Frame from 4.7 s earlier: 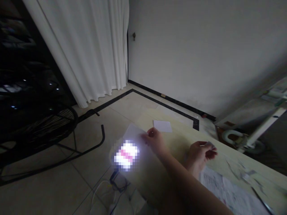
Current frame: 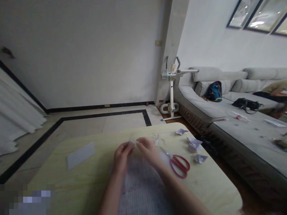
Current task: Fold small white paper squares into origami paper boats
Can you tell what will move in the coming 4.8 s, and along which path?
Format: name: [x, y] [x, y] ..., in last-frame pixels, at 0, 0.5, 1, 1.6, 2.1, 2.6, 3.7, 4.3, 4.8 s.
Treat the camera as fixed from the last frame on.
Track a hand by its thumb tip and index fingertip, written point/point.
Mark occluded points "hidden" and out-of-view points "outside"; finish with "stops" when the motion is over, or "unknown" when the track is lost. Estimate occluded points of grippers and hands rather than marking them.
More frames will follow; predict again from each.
small folded white paper: [132, 144] [139, 145] [138, 146] [138, 145] [141, 146] [140, 145] [139, 145] [138, 146] [136, 145]
left hand: [133, 144]/[132, 143] [139, 146]/[139, 146] [137, 146]/[137, 147] [140, 148]/[140, 152] [140, 148]/[140, 150] [139, 148]/[141, 147] [138, 146]/[139, 147] [137, 145]/[138, 145] [135, 143]/[136, 143]
right hand: [138, 142]/[137, 141] [142, 145]/[140, 148] [140, 146]/[139, 150] [141, 145]/[140, 149] [143, 145]/[142, 150] [142, 146]/[141, 147] stops

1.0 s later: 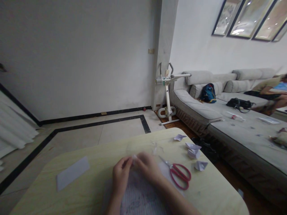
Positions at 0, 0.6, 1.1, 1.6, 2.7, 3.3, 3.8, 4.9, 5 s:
left hand: [133, 158]/[133, 159] [136, 160]/[137, 164] [136, 161]/[137, 162] [135, 160]/[137, 159] [134, 158]/[136, 158] [133, 157]/[134, 157] [131, 155]/[132, 154] [125, 155]/[127, 154] [127, 155]/[129, 154]

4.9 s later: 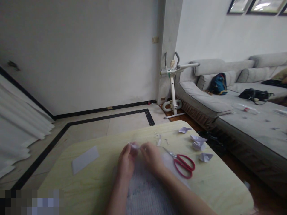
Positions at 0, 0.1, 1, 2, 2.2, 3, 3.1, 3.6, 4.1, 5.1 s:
left hand: [130, 145]/[133, 144] [132, 145]/[134, 144] [137, 146]/[138, 145] [139, 148]/[139, 148] [138, 147]/[139, 147] [138, 147]/[138, 148] [137, 147]/[138, 148] [136, 147]/[138, 149] [138, 148]/[139, 145] [137, 150]/[137, 146]
right hand: [143, 150]/[141, 151] [142, 151]/[141, 150] [140, 152]/[137, 146] [141, 149]/[140, 151] [141, 148]/[140, 150] [140, 149]/[140, 154] [140, 150]/[140, 154] [143, 150]/[141, 142] [142, 148]/[140, 148] [141, 150]/[139, 146]

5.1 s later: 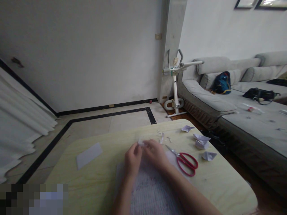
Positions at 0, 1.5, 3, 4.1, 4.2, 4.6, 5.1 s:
small folded white paper: [140, 142] [143, 143] [144, 144] [143, 144] [143, 144] [144, 145] [145, 145]
left hand: [140, 147]/[140, 143] [141, 147]/[142, 145] [140, 149]/[141, 152] [144, 145]/[145, 140] [145, 145]/[146, 140] [143, 147]/[145, 143] [144, 148]/[146, 151]
right hand: [145, 147]/[142, 143] [145, 146]/[144, 148] [145, 147]/[144, 148] [149, 144]/[147, 144] [148, 144]/[147, 145] [148, 147]/[148, 148] [148, 148]/[147, 148]

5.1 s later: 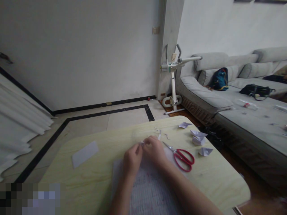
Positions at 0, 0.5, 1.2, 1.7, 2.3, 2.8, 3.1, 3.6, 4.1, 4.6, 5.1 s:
left hand: [141, 146]/[143, 148] [141, 145]/[143, 148] [140, 145]/[142, 145] [138, 144]/[138, 143] [140, 144]/[141, 144] stops

